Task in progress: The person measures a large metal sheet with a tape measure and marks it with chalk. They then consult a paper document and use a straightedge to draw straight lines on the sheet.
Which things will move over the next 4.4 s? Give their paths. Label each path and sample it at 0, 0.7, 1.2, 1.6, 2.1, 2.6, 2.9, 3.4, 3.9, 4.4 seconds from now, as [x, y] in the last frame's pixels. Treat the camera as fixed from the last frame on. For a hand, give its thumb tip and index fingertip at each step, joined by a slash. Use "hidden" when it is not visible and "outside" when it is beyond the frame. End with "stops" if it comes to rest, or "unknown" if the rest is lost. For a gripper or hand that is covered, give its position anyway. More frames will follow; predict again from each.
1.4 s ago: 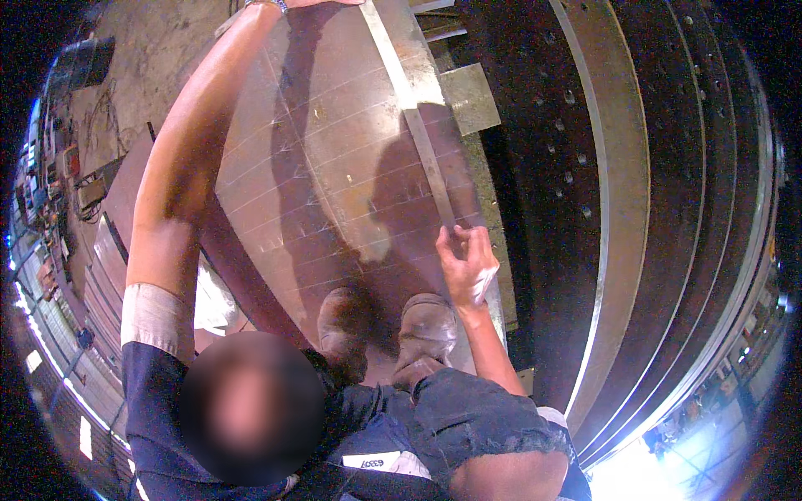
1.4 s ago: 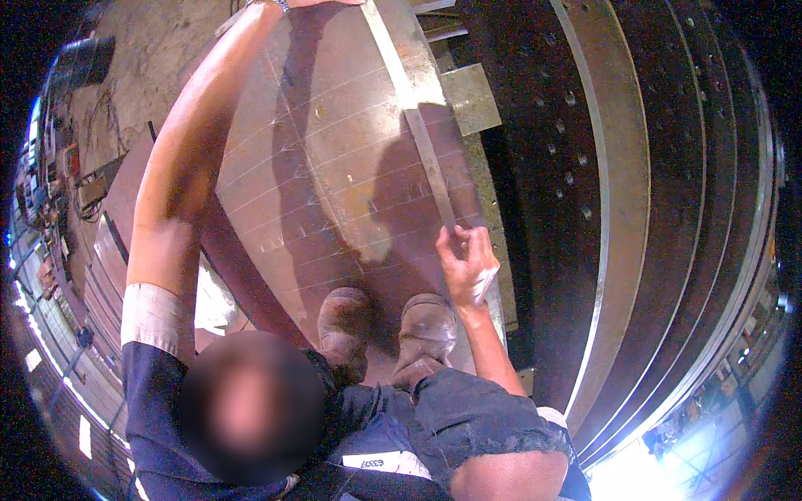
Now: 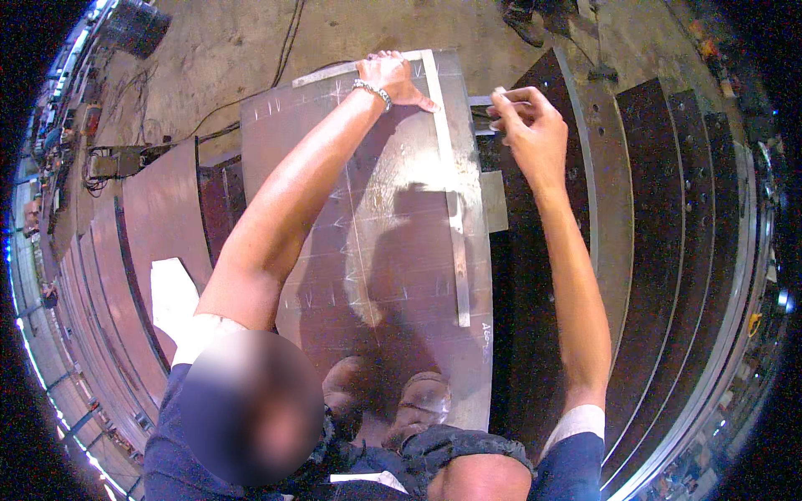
L-shaped steel square: [446, 153] [446, 151] [449, 153] [455, 159] [459, 187] [457, 185] [453, 180] [450, 187] [436, 186] [432, 190]
white chalk stick: [500, 93] [440, 57] [438, 52] [463, 182] [474, 326] [479, 326] [508, 316] [490, 310] [478, 312] [472, 315]
left hand: [435, 114]/[388, 60] [433, 118]/[389, 54] [435, 113]/[393, 51] [441, 111]/[398, 68] [441, 110]/[401, 69] [437, 107]/[392, 60] [439, 106]/[391, 53] [364, 61]/[366, 50] [340, 55]/[337, 46] [341, 58]/[343, 49]
right hand: [497, 94]/[501, 99] [444, 62]/[452, 62] [439, 57]/[445, 54] [465, 190]/[472, 187] [476, 336]/[485, 336] [484, 334]/[493, 331] [501, 332]/[502, 323] [459, 325]/[478, 313] [449, 326]/[466, 314] [445, 328]/[459, 319]

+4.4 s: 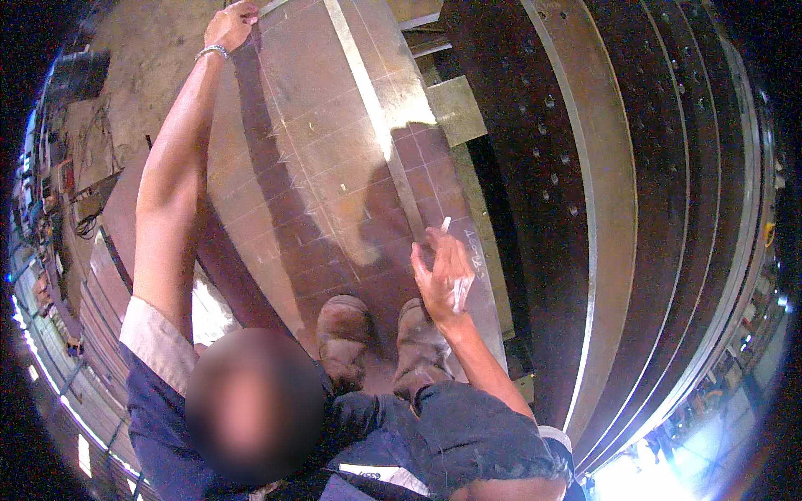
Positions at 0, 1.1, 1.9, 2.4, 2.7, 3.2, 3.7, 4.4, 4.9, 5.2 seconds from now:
L-shaped steel square: [371, 103] [366, 104] [364, 85] [358, 85] [356, 84] [361, 84] [367, 103] [352, 79] [359, 79] [359, 80]
left hand: [255, 16]/[255, 8] [246, 20]/[243, 12] [254, 21]/[256, 13] [245, 27]/[244, 20] [243, 28]/[243, 18] [245, 23]/[248, 15] [243, 17]/[246, 17] [245, 30]/[244, 25] [250, 31]/[253, 18] [270, 11]/[264, 2]

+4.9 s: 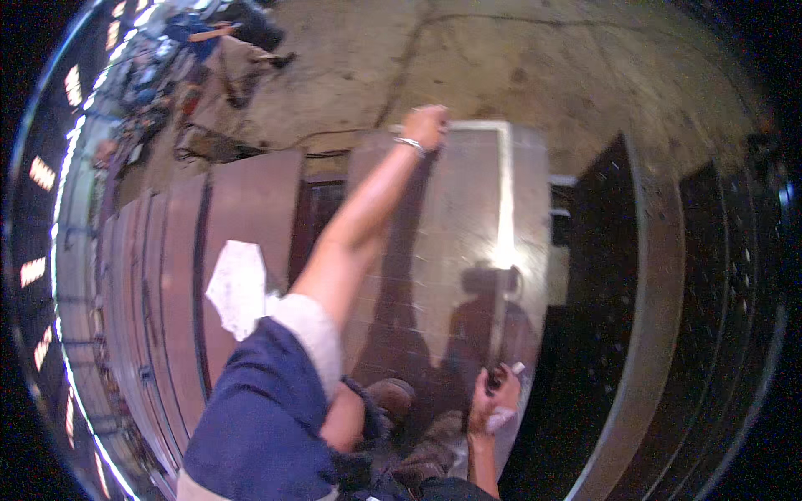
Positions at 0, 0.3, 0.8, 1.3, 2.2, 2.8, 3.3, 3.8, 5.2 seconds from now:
L-shaped steel square: [506, 223] [507, 225] [506, 224] [505, 223] [509, 242] [498, 255] [501, 255] [496, 255] [503, 227]
left hand: [440, 128]/[446, 119] [462, 123]/[460, 112] [469, 128]/[465, 120] [470, 125]/[468, 117] [464, 120]/[470, 115] [459, 117]/[460, 111] [461, 117]/[463, 110] [456, 114]/[454, 108] [494, 175]/[461, 120]

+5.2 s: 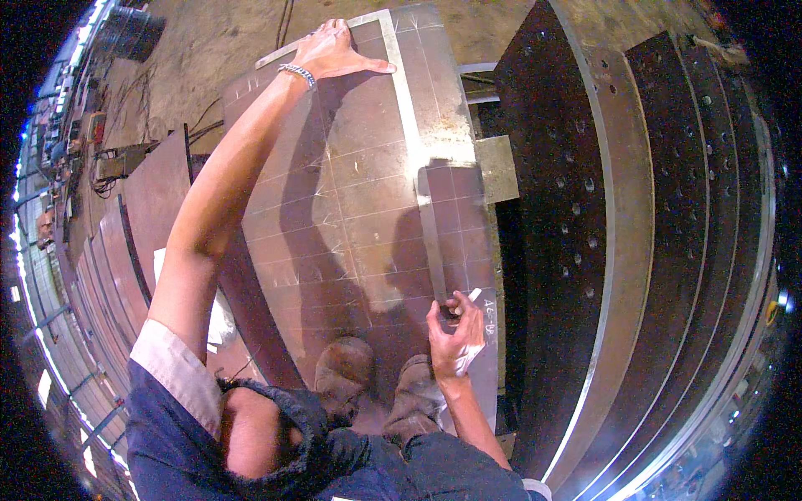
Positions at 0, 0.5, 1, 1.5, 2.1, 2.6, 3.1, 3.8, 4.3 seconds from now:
L-shaped steel square: [412, 130] [410, 139] [417, 135] [419, 116] [420, 113] [430, 139] [431, 141] [400, 136] [410, 121]
white chalk stick: [474, 294] [473, 291] [527, 222] [413, 18] [399, 17] [447, 231] [480, 294] [552, 457] hidden
left hand: [389, 74]/[338, 28] [383, 64]/[327, 26] [390, 68]/[334, 22] [395, 78]/[344, 26] [400, 78]/[348, 24] [402, 71]/[347, 19] [401, 72]/[347, 16] [369, 79]/[332, 28] [371, 44]/[347, 21]
right hand: [438, 304]/[458, 292] [437, 303]/[456, 291] [510, 245]/[513, 225] [416, 27]/[427, 15] [399, 23]/[406, 7] [452, 268]/[454, 245] [461, 325]/[469, 306] [539, 461]/[561, 457] [469, 315]/[472, 316]

